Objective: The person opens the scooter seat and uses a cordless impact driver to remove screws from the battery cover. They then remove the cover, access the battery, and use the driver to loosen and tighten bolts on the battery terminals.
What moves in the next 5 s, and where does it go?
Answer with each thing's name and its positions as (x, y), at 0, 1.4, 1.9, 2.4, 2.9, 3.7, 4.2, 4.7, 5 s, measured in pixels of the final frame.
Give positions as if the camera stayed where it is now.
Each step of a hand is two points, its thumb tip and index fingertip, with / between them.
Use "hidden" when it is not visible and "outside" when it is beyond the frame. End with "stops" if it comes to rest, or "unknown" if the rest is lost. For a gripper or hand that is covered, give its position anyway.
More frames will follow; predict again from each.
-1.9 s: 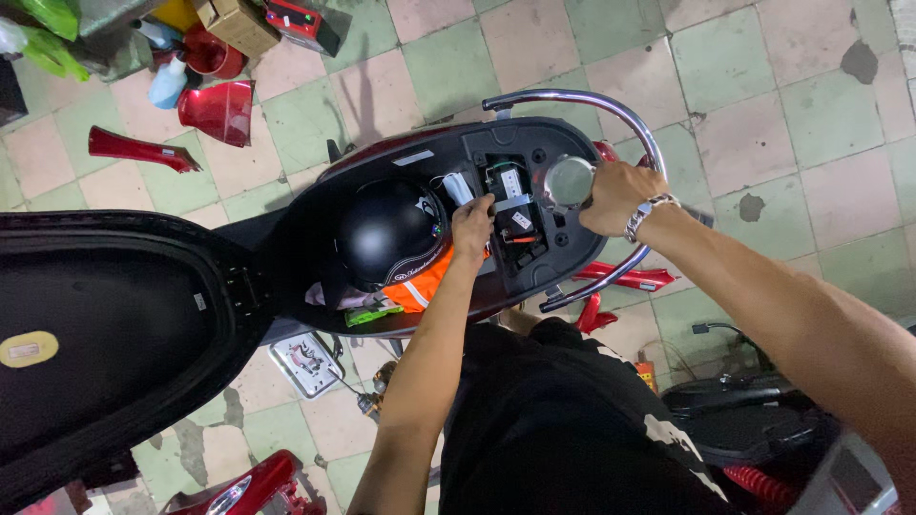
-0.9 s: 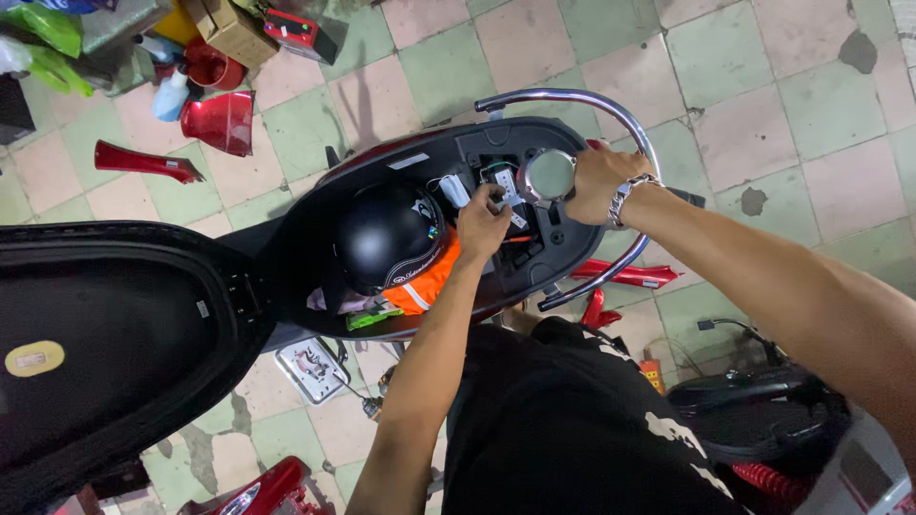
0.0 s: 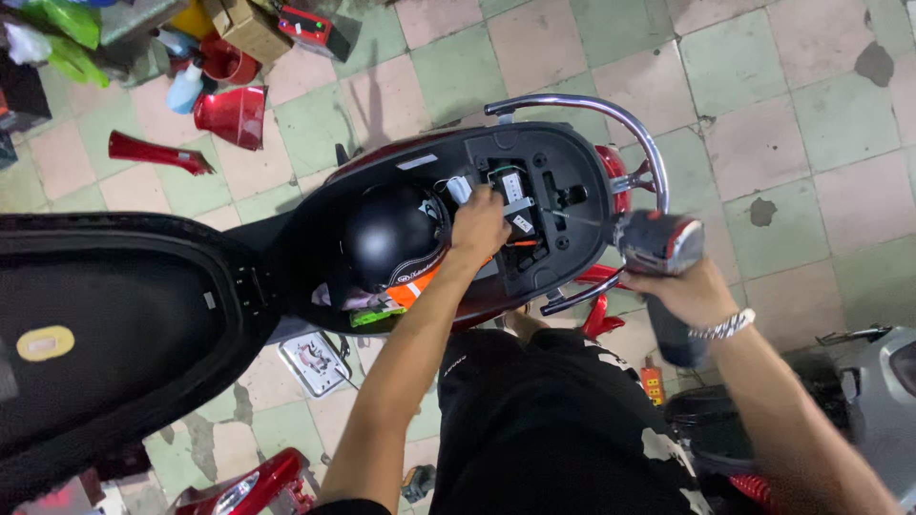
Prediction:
grey and red cordless driver: (658, 249) (415, 399) (420, 415) (380, 427) (376, 374) (400, 289) (401, 291) (404, 277) (415, 274)
left hand: (503, 219)/(494, 206) (320, 392)/(327, 390) (328, 407)/(337, 403) (415, 448)/(417, 420) (399, 406)/(407, 390) (419, 311)/(427, 300) (418, 304)/(424, 298) (425, 292)/(427, 285) (446, 283)/(436, 273)
right hand: (623, 281)/(635, 259) (424, 412)/(424, 398) (425, 435)/(421, 423) (395, 470)/(397, 432) (515, 245)/(497, 174) (515, 244)/(485, 186) (511, 251)/(489, 184) (530, 183)/(547, 143) (562, 185)/(573, 149)

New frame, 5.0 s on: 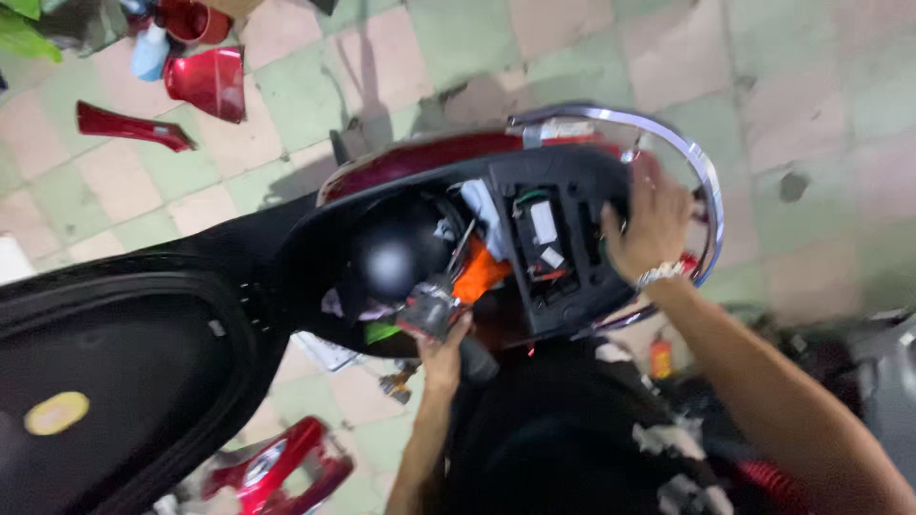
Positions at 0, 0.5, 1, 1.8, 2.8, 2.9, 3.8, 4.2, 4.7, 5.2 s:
grey and red cordless driver: (432, 313) (463, 263) (448, 283) (406, 319) (480, 270) (444, 288) (402, 280) (403, 274) (392, 262) (390, 259)
left hand: (467, 322)/(455, 310) (508, 274)/(488, 276) (478, 280)/(463, 273) (435, 323)/(430, 309) (504, 280)/(483, 267) (473, 300)/(466, 287) (429, 302)/(429, 293) (429, 296)/(429, 282) (414, 282)/(424, 276) (418, 279)/(422, 283)
right hand: (596, 221)/(609, 178) (615, 206)/(635, 162) (628, 208)/(640, 167) (541, 263)/(515, 207) (552, 283)/(520, 210) stops

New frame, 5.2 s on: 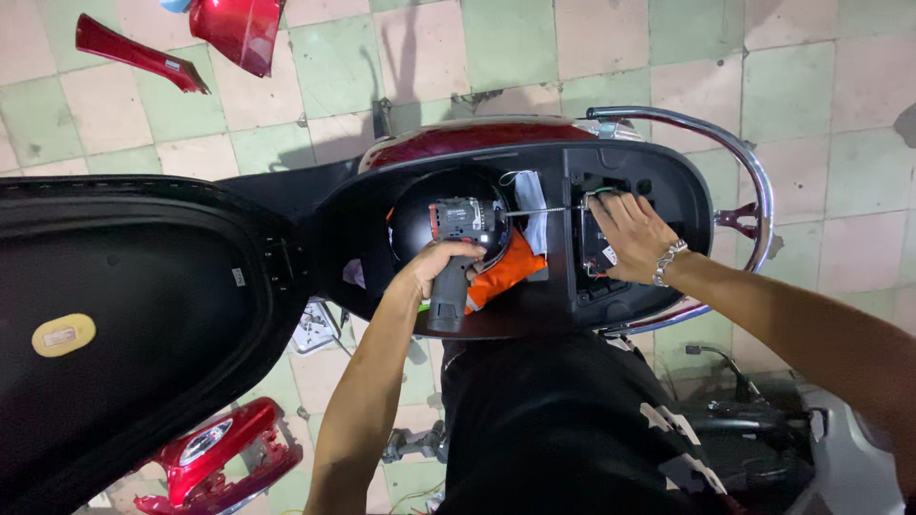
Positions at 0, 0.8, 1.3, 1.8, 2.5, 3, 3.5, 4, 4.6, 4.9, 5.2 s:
grey and red cordless driver: (459, 227) (449, 236) (485, 253) hidden hidden hidden (510, 257) (510, 257) (515, 256) (501, 259) (454, 302)
left hand: (482, 253)/(481, 259) (473, 257)/(474, 262) (513, 271)/(506, 262) (556, 230)/(550, 217) (578, 223)/(575, 202) (541, 219)/(529, 219) (611, 296)/(607, 287) (659, 307)/(661, 288) (520, 275)/(493, 259) (509, 281)/(489, 267) (485, 322)/(474, 312)
right hand: (609, 277)/(593, 200) (608, 273)/(591, 197) (607, 275)/(592, 200) (608, 275)/(593, 201) (611, 276)/(596, 208) (611, 270)/(591, 197) (609, 258)/(589, 197) (612, 268)/(592, 199) stops

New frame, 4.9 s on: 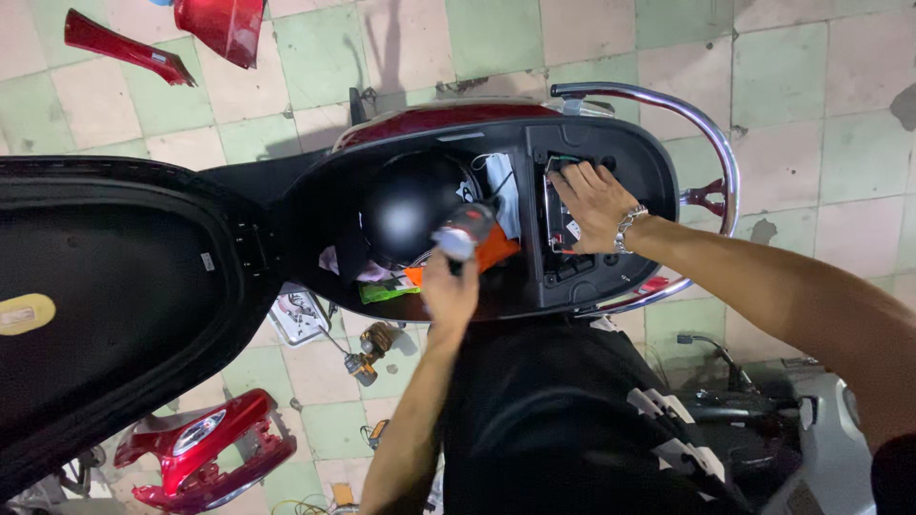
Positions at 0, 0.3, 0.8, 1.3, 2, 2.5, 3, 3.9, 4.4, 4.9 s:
grey and red cordless driver: (462, 235) (410, 276) (430, 275) (431, 273) (430, 267) (432, 264) (429, 271) (428, 269) (432, 268) (435, 270)
left hand: (471, 257)/(452, 244) (443, 297)/(434, 288) (457, 297)/(450, 288) (458, 296)/(452, 281) (454, 291)/(453, 284) (456, 296)/(452, 284) (457, 297)/(456, 290) (454, 297)/(449, 285) stops

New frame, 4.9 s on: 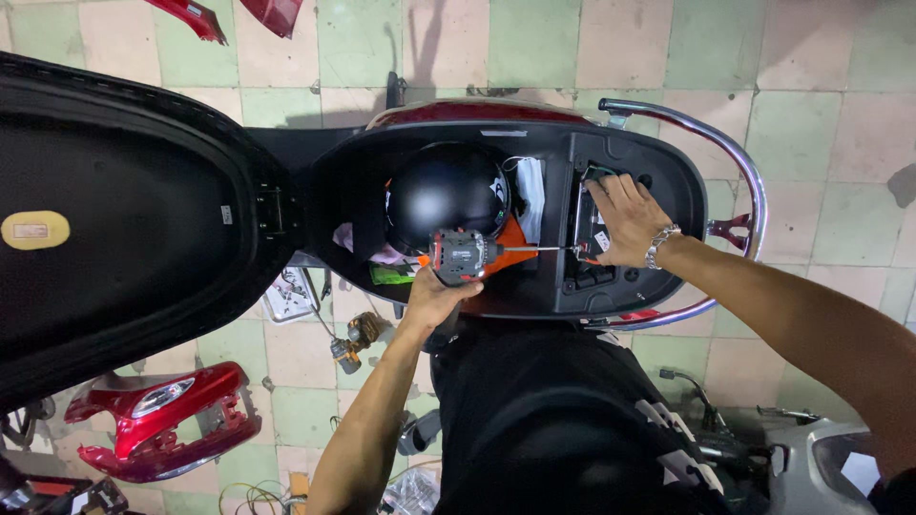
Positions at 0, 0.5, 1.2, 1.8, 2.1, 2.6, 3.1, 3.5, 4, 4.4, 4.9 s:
grey and red cordless driver: (461, 259) (457, 248) (460, 252) (456, 254) (455, 259) (440, 264) (443, 282) (394, 278) (325, 245) (363, 224) (368, 228)
left hand: (479, 288)/(473, 271) (476, 279)/(474, 270) (482, 281)/(478, 266) (477, 283)/(471, 270) (477, 285)/(468, 276) (464, 292)/(460, 280) (467, 315)/(460, 304) (419, 300)/(403, 280) (328, 264)/(309, 244) (348, 243)/(345, 206) (582, 215)/(582, 193)
right hand: (600, 259)/(591, 181) (599, 257)/(592, 178) (601, 258)/(593, 176) (600, 256)/(591, 179) (601, 257)/(593, 178) (599, 258)/(591, 183) (570, 268)/(558, 269) (584, 282)/(575, 296) (519, 295)/(517, 291) (552, 320)/(544, 310) (613, 303)/(605, 293)

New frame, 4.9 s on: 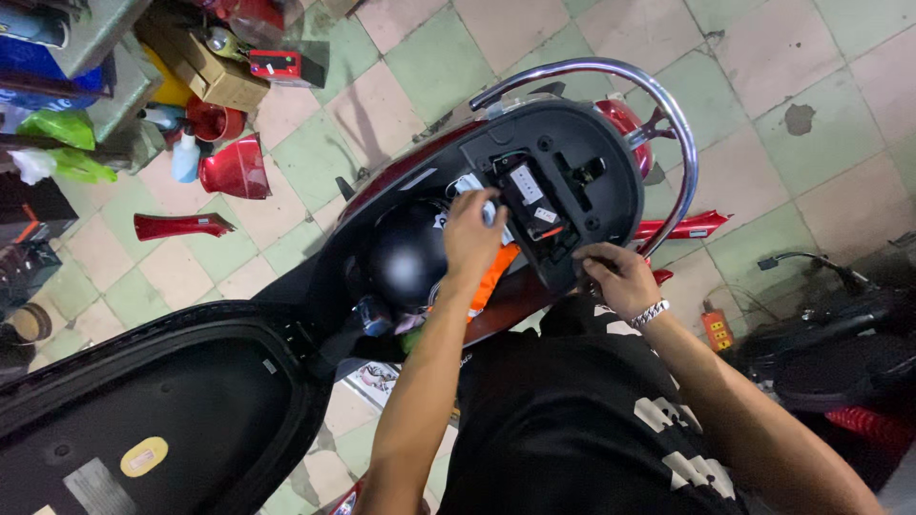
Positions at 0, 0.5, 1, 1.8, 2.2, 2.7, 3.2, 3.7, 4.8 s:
black scooter battery with white labels: (530, 197) (529, 201) (527, 198) (561, 194) (591, 172) stops
left hand: (507, 208)/(495, 192) (536, 240)/(522, 162) (551, 234)/(521, 157) (578, 240)/(566, 129) (600, 221)/(608, 112) (610, 254)/(627, 229) (603, 247)/(602, 240) (487, 195)/(483, 188) (515, 172)/(510, 172)
right hand: (588, 262)/(577, 257) (566, 278)/(562, 225) (572, 274)/(560, 225) (577, 279)/(568, 241) (623, 271)/(615, 268) (639, 293)/(629, 289) (642, 279)/(634, 270) (591, 235)/(578, 223) (565, 276)/(559, 272)

